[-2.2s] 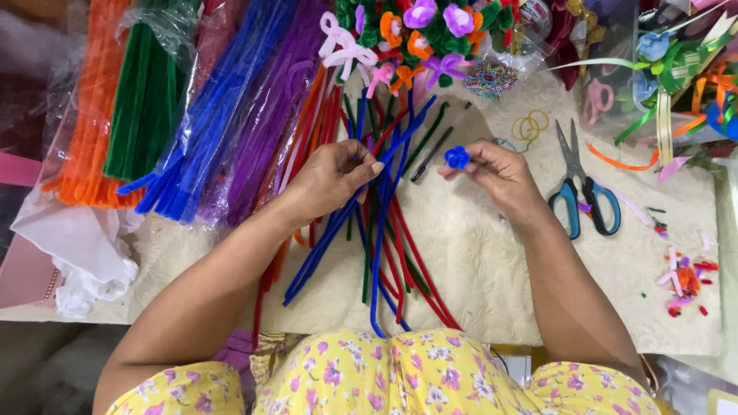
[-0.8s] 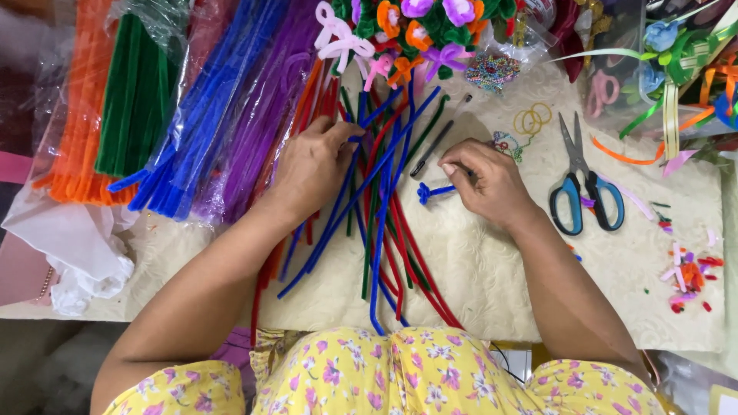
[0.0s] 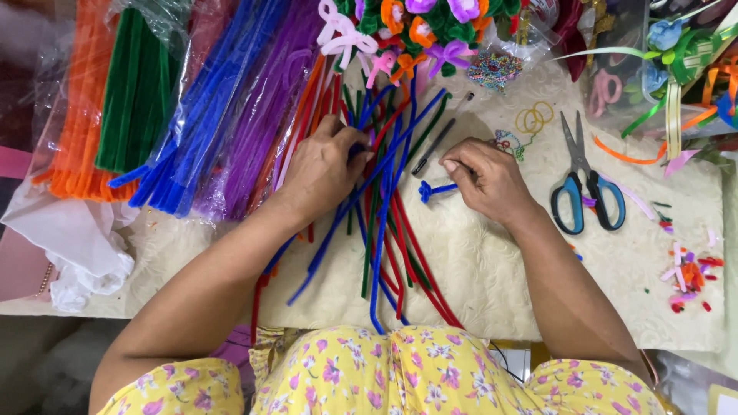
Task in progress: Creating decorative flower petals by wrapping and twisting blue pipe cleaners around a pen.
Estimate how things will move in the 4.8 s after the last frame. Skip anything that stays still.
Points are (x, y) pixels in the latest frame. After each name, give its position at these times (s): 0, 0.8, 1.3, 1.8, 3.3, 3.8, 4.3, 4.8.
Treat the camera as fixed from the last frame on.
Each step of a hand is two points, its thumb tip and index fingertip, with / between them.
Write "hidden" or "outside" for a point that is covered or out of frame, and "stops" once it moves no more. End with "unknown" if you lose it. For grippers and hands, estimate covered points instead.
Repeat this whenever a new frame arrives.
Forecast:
clear and black pen: (442, 135) (442, 135) (458, 124) (470, 118) hidden (488, 207) (587, 243) (600, 205)
blue pipe cleaner: (360, 124) (355, 117) (349, 196) (321, 208) (369, 197) (381, 199) (378, 197) (391, 194)
blue pipe cleaner: (280, 252) (276, 248) (353, 125) stops
left hand: (369, 158)/(364, 143) (363, 142)/(369, 135) (360, 167)/(392, 129) (370, 162)/(399, 137) (398, 170)/(411, 167) (414, 173)/(429, 172) (412, 168)/(428, 166) (429, 165)/(446, 163)
right hand: (446, 161)/(442, 166) (455, 147)/(444, 135) (430, 159)/(439, 158) (459, 136)/(463, 132) (736, 263)/(719, 289) (500, 218)/(504, 201) (599, 257)/(603, 251) (605, 228)/(612, 210)

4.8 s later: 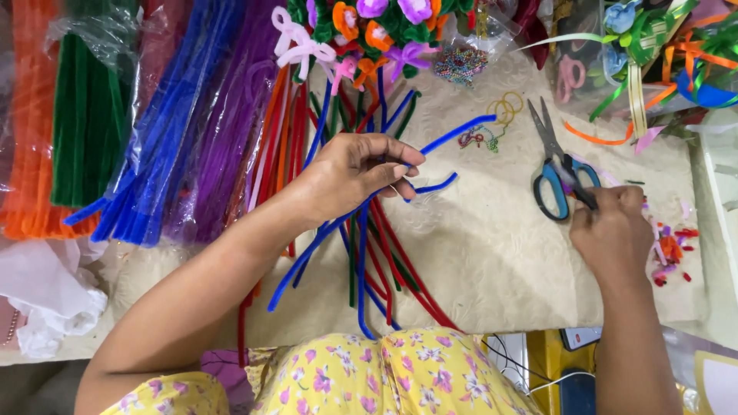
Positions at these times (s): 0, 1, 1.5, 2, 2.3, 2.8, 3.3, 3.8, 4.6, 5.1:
clear and black pen: (577, 188) (616, 184) (673, 181) (455, 162) (406, 156) (408, 182) (419, 194) (385, 168) (379, 154) (406, 132)
blue pipe cleaner: (367, 199) (365, 199) (368, 194) (406, 166) (427, 141) (426, 166) (445, 184) (489, 174) (467, 149) (489, 121)
blue-handled scissors: (556, 159) (517, 170) stops
left hand: (402, 167)/(419, 163) (401, 167)/(417, 163) (400, 166)/(415, 162) (414, 176)/(432, 159) (415, 156)/(430, 146) (419, 177)/(427, 182) (432, 190)/(436, 200) (399, 153)/(415, 146) (388, 166)/(423, 130) (388, 128)/(383, 117)
right hand: (584, 210)/(589, 192) (587, 187)/(574, 176) (644, 182)/(639, 164) (459, 167)/(447, 169) (411, 176)/(408, 175) (454, 165)/(440, 154) (446, 189)/(423, 159) (504, 179)/(479, 162) (478, 161)/(473, 149) (524, 126)/(495, 115)

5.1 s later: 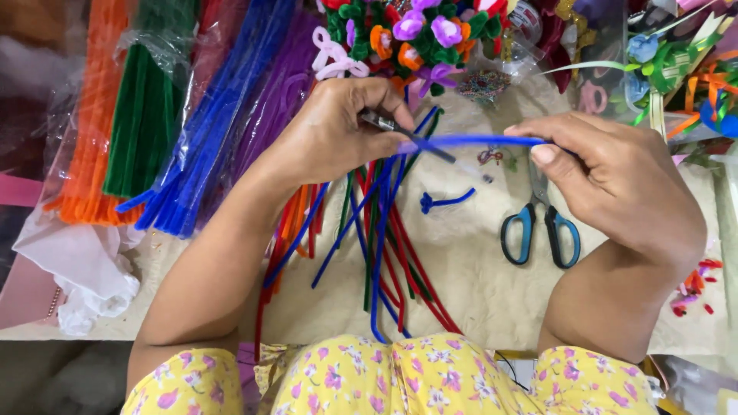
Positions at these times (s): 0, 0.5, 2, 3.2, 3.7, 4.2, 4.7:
clear and black pen: (428, 146) (440, 165) (463, 199) (448, 123) (459, 187) (460, 149) (435, 118)
blue pipe cleaner: (507, 141) (497, 169) (486, 168) (443, 166) (471, 175) (447, 143) (427, 139)
left hand: (411, 142)/(407, 132) (418, 161)/(430, 146) (444, 200)/(448, 179) (433, 133)/(425, 121) (447, 181)/(455, 171) (438, 150)/(442, 133) (425, 122)/(422, 112)
right hand: (541, 147)/(513, 135) (547, 169)/(512, 162) (521, 156)/(501, 156) (450, 188)/(460, 191) (492, 164)/(486, 169) (431, 156)/(430, 181) (446, 170)/(458, 171)

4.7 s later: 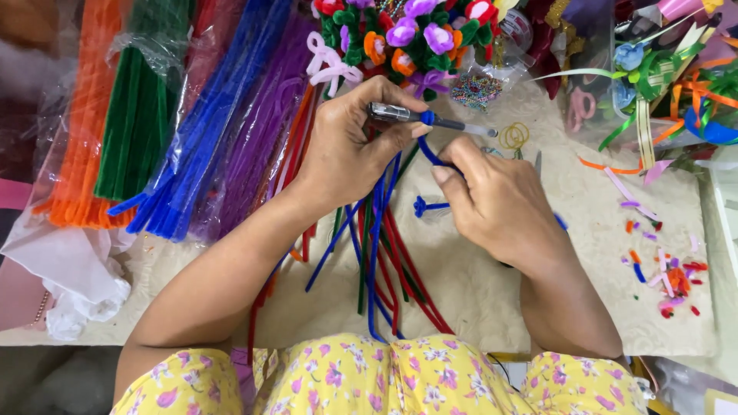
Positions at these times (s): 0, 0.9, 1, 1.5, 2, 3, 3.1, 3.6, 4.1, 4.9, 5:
clear and black pen: (434, 120) (447, 125) (435, 118) (462, 181) (440, 133) (459, 126) (460, 122) (474, 134) (466, 130) (451, 187) (454, 193)
blue pipe cleaner: (426, 141) (433, 127) (428, 126) (453, 173) (442, 139) (452, 123) (449, 120) (454, 128) (459, 129) (462, 175) (458, 176)
left hand: (424, 123)/(421, 113) (429, 129)/(424, 110) (426, 121)/(421, 109) (441, 176)/(444, 157) (425, 136)/(430, 123) (434, 131)/(432, 110) (431, 129)/(429, 108) (433, 140)/(435, 120) (446, 141)/(444, 133) (453, 184)/(450, 192) (448, 190)/(451, 191)
right hand: (444, 171)/(456, 172) (422, 169)/(422, 178) (433, 179)/(435, 182) (479, 153)/(476, 181) (453, 181)/(476, 196) (462, 158)/(438, 160) (462, 156)/(439, 153) (464, 168)/(430, 152) (446, 152)/(433, 171) (458, 197)/(464, 210) (460, 195)/(473, 214)

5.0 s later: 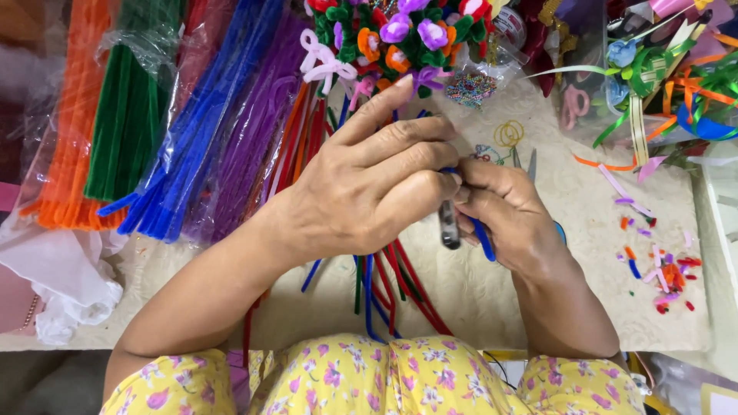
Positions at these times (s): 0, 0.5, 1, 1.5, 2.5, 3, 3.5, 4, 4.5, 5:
clear and black pen: (446, 190) (414, 185) (432, 161) (441, 149) (461, 105) (486, 102) (472, 122) (408, 164) (408, 161) (409, 155)
blue pipe cleaner: (451, 173) (419, 172) (438, 145) (438, 147) (441, 126) (454, 125) (558, 76) (510, 101) (466, 121) (469, 86)
left hand: (440, 185)/(443, 187) (441, 147)/(440, 100) (425, 123)/(445, 101) (444, 160)/(442, 132) (432, 149)/(422, 150) (431, 147)/(428, 139) (414, 156)/(437, 130) (398, 170)/(402, 148) (467, 131)/(489, 102) (448, 75)/(454, 69)
right hand: (453, 192)/(467, 211) (444, 180)/(441, 175) (456, 156)/(453, 151) (450, 150)/(449, 159) (452, 136)/(438, 139) (461, 133)/(452, 150) (549, 97)/(547, 83) (513, 113)/(497, 114) (474, 128)/(457, 133) (504, 109)/(508, 87)

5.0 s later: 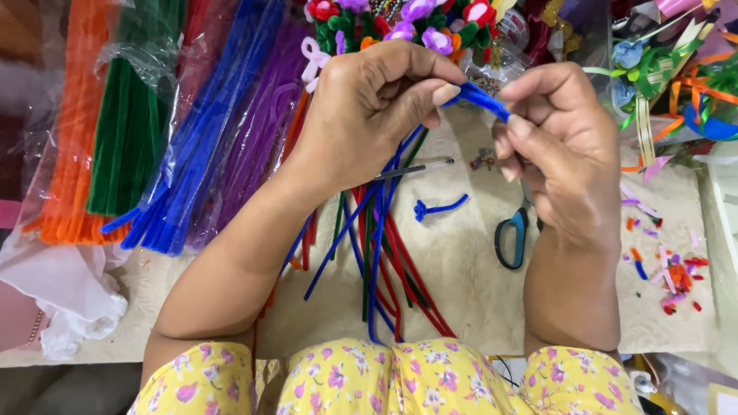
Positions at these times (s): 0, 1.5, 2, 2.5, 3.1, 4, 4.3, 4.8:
blue pipe cleaner: (473, 96) (483, 90) (479, 92) (473, 84) (481, 86) (488, 93) (499, 105) (473, 103)
left hand: (452, 86)/(458, 80) (466, 104)/(465, 86) (469, 108)/(450, 95) (462, 94)/(452, 83) (468, 100)/(461, 84) (467, 95)/(481, 73) (478, 110)/(489, 86) (481, 123)/(480, 110)
right hand: (508, 118)/(513, 95) (521, 108)/(526, 110) (505, 116)/(517, 120) (489, 139)/(491, 122) (485, 129)/(489, 127) (486, 135)/(490, 129) (498, 130)/(504, 129) (494, 118)/(494, 121)

